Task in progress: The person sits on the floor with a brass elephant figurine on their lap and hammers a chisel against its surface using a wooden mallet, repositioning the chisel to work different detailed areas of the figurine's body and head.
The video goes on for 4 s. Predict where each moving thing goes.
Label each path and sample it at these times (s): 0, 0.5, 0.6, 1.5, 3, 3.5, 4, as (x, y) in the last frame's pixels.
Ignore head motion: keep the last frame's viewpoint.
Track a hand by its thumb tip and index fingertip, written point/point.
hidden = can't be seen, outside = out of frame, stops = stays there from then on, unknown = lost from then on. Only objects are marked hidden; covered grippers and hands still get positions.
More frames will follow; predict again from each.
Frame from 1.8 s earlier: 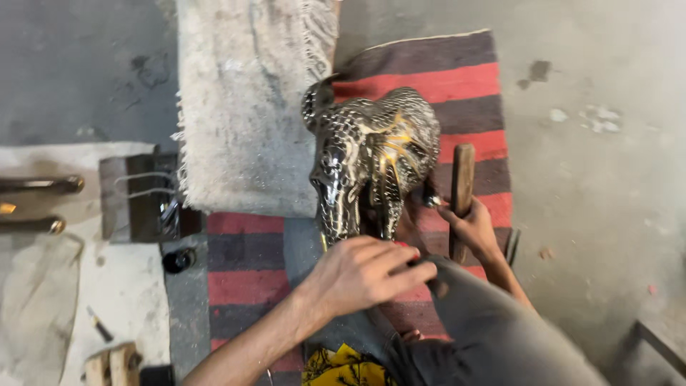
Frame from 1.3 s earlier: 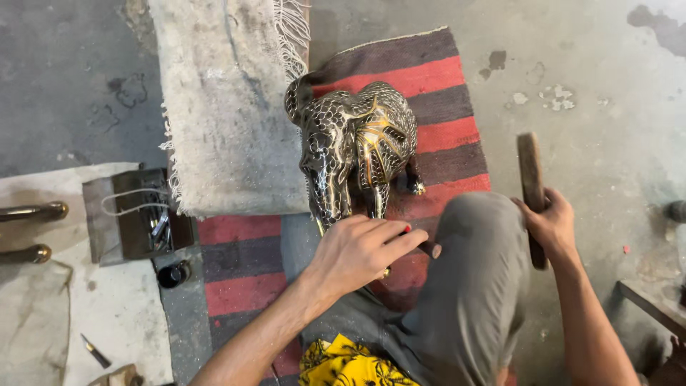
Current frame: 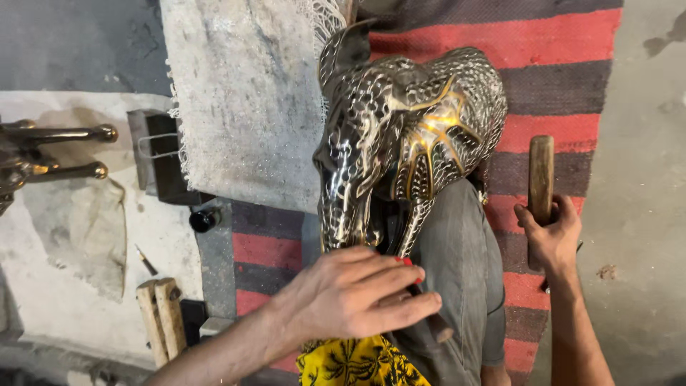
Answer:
engraved brass elephant figurine: (405, 145) (428, 77) (425, 71) (426, 116) (399, 249) (384, 239) (367, 274)
wooden mallet stick: (540, 198) (533, 195) (527, 189) (532, 256) hidden hidden hidden
metal chisel with red band: (427, 309) (453, 234) (449, 230) (314, 159) outside (343, 377) (318, 384)
left hand: (407, 300)/(437, 301) (423, 227)/(462, 218) (421, 221)/(457, 212) (334, 167)/(325, 147) outside outside/(365, 368) outside/(342, 377)
right hand: (512, 197)/(536, 190) (511, 194)/(535, 186) (506, 189)/(534, 182) (482, 152)/(522, 117) (424, 215)/(438, 173) (418, 187)/(408, 166) (453, 273)/(465, 225)

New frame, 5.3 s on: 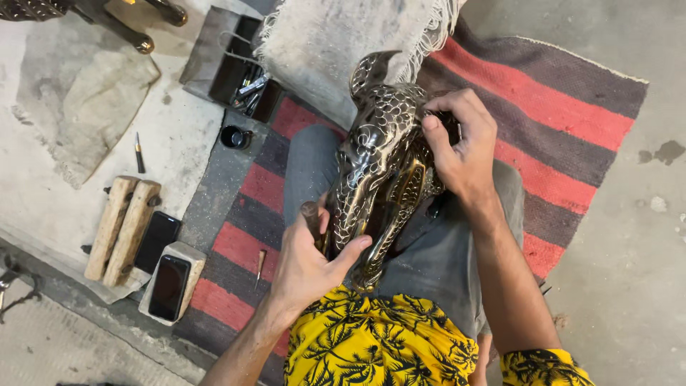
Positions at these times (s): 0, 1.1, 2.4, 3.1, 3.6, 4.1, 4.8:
engraved brass elephant figurine: (394, 161) (412, 137) stops
wooden mallet stick: hidden hidden (477, 226) (451, 180) (426, 135) (410, 132) (423, 137)
metal chisel with red band: (315, 225) (359, 167) (425, 199) (375, 182) (345, 185) (325, 200) (346, 188)
left hand: (368, 238)/(343, 197) (365, 186)/(368, 157) (358, 201)/(428, 187) (369, 190)/(371, 164) (355, 192)/(350, 171) (342, 200)/(317, 185) (354, 192)/(352, 177)
right hand: (423, 115)/(429, 107) (513, 257)/(517, 238) (447, 211)/(470, 194) (496, 163)/(497, 142) (496, 130)/(507, 95) (512, 132)/(498, 82) (518, 128)/(528, 100)

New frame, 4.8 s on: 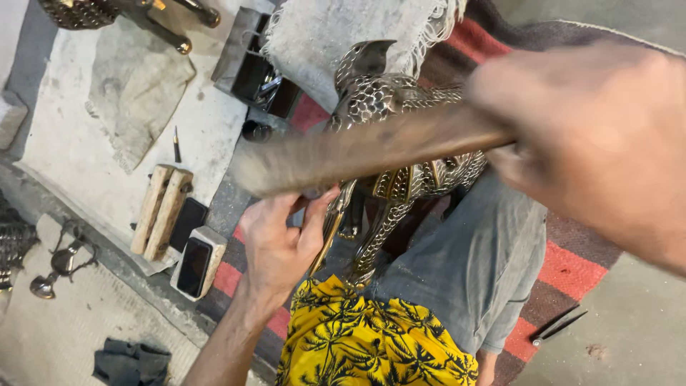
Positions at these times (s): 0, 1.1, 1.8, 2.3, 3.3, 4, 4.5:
wooden mallet stick: (386, 145) (454, 164) (527, 205) (547, 235) (563, 170) (428, 107) (346, 66)
metal chisel with red band: (316, 193) (358, 179) (388, 179) (394, 194) (369, 158) (325, 144) (306, 153)
left hand: (326, 197)/(321, 182) (350, 193)/(359, 167) (352, 184)/(389, 165) (362, 193)/(417, 183) (350, 178)/(373, 137) (327, 163)/(323, 129) (316, 172)/(303, 148)
right hand: (490, 139)/(490, 109) (494, 176)/(503, 161) (470, 223)/(480, 222) (465, 224)/(486, 225) (519, 168)/(539, 167) (495, 136)/(497, 103) (434, 105)/(416, 55)

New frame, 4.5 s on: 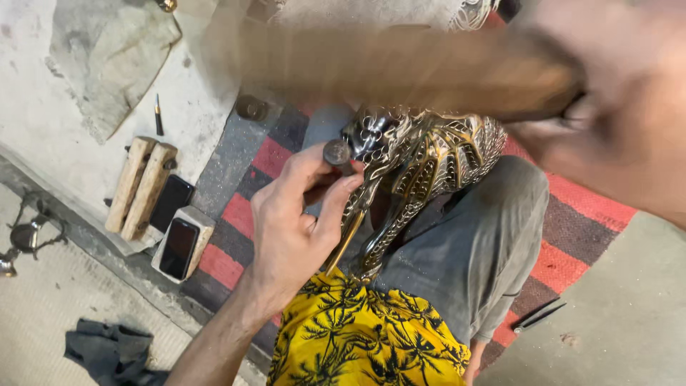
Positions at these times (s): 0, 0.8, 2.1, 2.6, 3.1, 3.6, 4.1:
wooden mallet stick: (402, 70) (612, 33) (496, 136) (538, 115) (612, 189) (627, 104) (481, 48)
metal chisel with red band: (341, 158) (315, 143) (389, 146) (400, 144) (422, 172) (341, 121) (344, 133)
left hand: (351, 179)/(339, 152) (334, 163)/(321, 130) (383, 169)/(396, 121) (377, 175)/(395, 134) (389, 180)/(426, 158) (343, 156)/(345, 110) (341, 163)/(340, 121)
right hand: (495, 124)/(490, 69) (540, 114)/(548, 91) (532, 174)/(545, 144) (526, 157)/(547, 139) (506, 205)/(515, 208) (550, 177)/(559, 182) (530, 97)/(520, 40)

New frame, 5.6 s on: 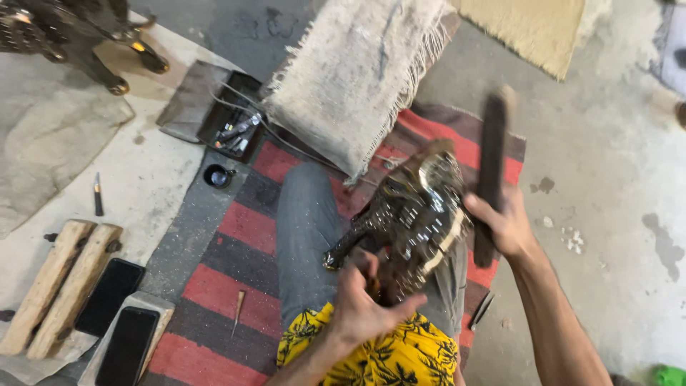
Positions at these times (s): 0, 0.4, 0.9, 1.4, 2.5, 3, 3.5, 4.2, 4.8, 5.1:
engraved brass elephant figurine: (413, 220) (392, 221) (396, 223) (407, 201) stops
wooden mallet stick: (490, 177) (464, 181) (479, 209) (524, 246) (575, 260) (583, 179) (473, 185) (452, 156) (559, 164) (584, 195)
metal chisel with red band: (368, 273) (347, 281) (330, 287) (427, 178) (484, 221) (461, 195) (426, 194) (406, 190) (468, 198) (471, 193)
left hand: (420, 303)/(375, 275) (403, 313)/(360, 279) (375, 326)/(333, 300) (429, 189)/(429, 175) (452, 220)/(490, 216) (449, 211)/(464, 186) (424, 209)/(425, 189) (413, 207)/(408, 184) (452, 215)/(469, 193) (457, 210)/(476, 187)
right hand: (471, 203)/(474, 207) (443, 213)/(451, 212) (442, 231)/(450, 220) (473, 245)/(476, 241) (513, 253)/(534, 247) (533, 223)/(536, 207) (521, 184)/(516, 173) (514, 170)/(499, 137) (526, 216)/(535, 215) (542, 202)/(544, 189)

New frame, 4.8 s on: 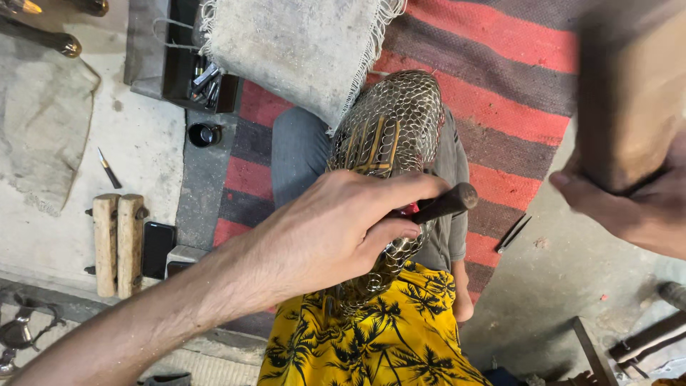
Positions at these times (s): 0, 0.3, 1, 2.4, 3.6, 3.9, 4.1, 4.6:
wooden mallet stick: (627, 96) (645, 172) (619, 279) (531, 333) (620, 228) (536, 222) (548, 216) (492, 188)
metal chisel with red band: (439, 205) (441, 204) (455, 259) (428, 311) (441, 248) (432, 255) (431, 245) (369, 237)
left hand: (414, 233)/(443, 195) (418, 231)/(449, 193) (409, 249)/(484, 259) (391, 272)/(440, 309) (406, 256)/(462, 239) (407, 268)/(461, 246) (409, 263)/(442, 228) (379, 250)/(387, 217)
right hand: (555, 179)/(568, 178) (573, 178)/(582, 157) (523, 261)/(553, 254) (497, 276)/(525, 286) (532, 224)/(552, 224) (539, 223)/(560, 216) (546, 236)/(554, 216) (551, 195)/(562, 163)

